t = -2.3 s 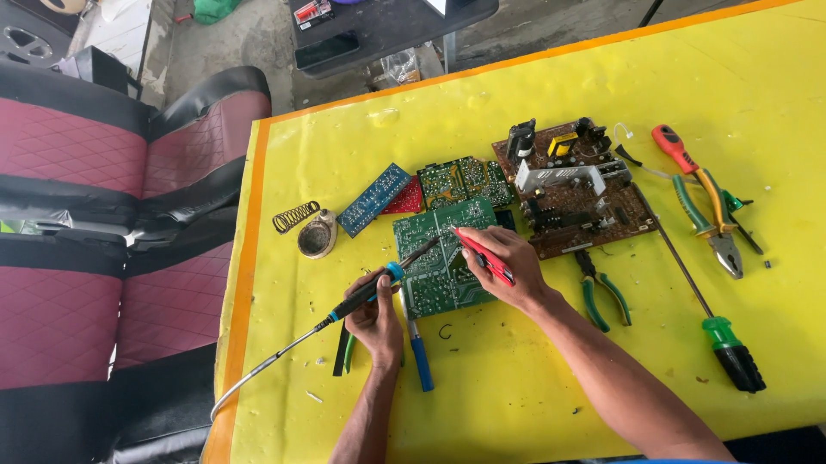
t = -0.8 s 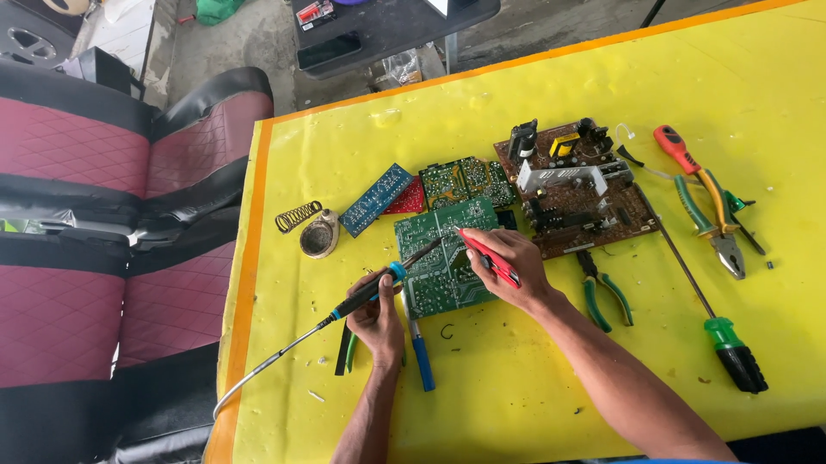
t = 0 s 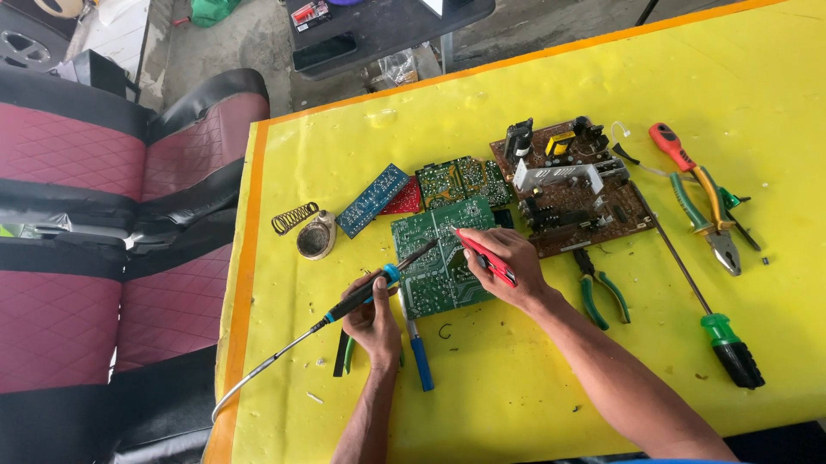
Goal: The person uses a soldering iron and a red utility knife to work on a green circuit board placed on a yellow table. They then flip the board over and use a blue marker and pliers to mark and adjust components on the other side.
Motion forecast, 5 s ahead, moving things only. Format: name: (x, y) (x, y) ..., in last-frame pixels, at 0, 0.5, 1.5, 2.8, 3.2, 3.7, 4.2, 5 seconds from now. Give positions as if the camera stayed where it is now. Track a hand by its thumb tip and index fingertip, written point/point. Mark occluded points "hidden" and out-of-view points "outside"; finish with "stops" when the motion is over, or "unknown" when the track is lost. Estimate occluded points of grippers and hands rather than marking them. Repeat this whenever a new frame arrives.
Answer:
black and blue soldering iron: (372, 286) (371, 286) (372, 284) (366, 288) (366, 294) (360, 298) (363, 293) (363, 288)

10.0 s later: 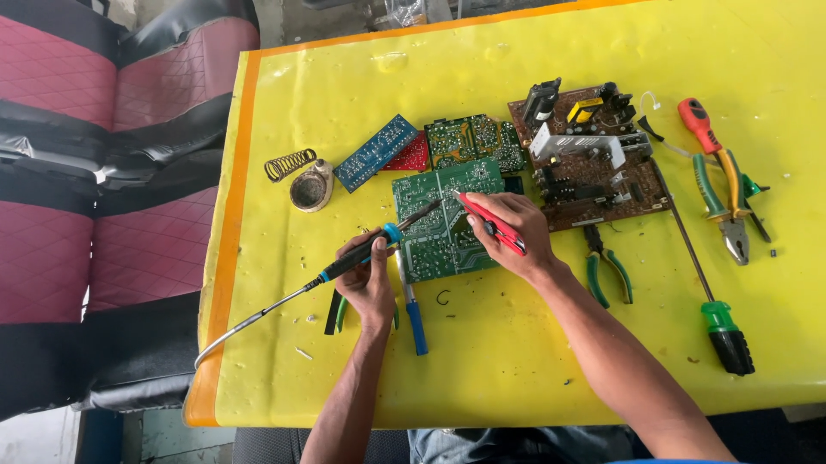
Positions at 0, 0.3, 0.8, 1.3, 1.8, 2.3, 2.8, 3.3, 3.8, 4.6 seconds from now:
red utility knife: (492, 223) (492, 224) (490, 225) (491, 222) (496, 222) (499, 222) (511, 216) (501, 224) (499, 225) (492, 236)
right hand: (470, 216)/(467, 199) (469, 218)/(466, 200) (469, 218)/(464, 200) (468, 218)/(463, 199) (472, 216)/(469, 198) (479, 214)/(473, 197) (488, 208)/(486, 191) (478, 215)/(474, 198) (476, 217)/(472, 201) (469, 228)/(463, 211)

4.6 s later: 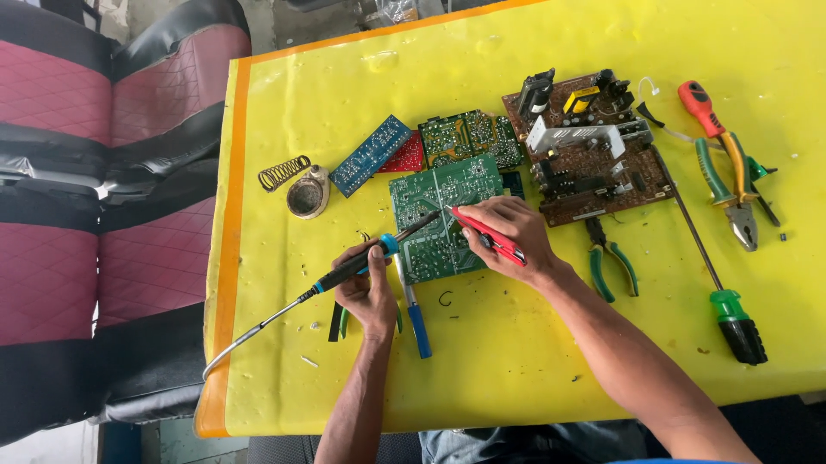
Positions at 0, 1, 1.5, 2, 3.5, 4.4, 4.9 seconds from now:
red utility knife: (489, 236) (492, 223) (488, 225) (492, 219) stops
right hand: (465, 228)/(458, 211) (470, 217)/(466, 199) (465, 219)/(460, 202) (469, 215)/(467, 196) stops

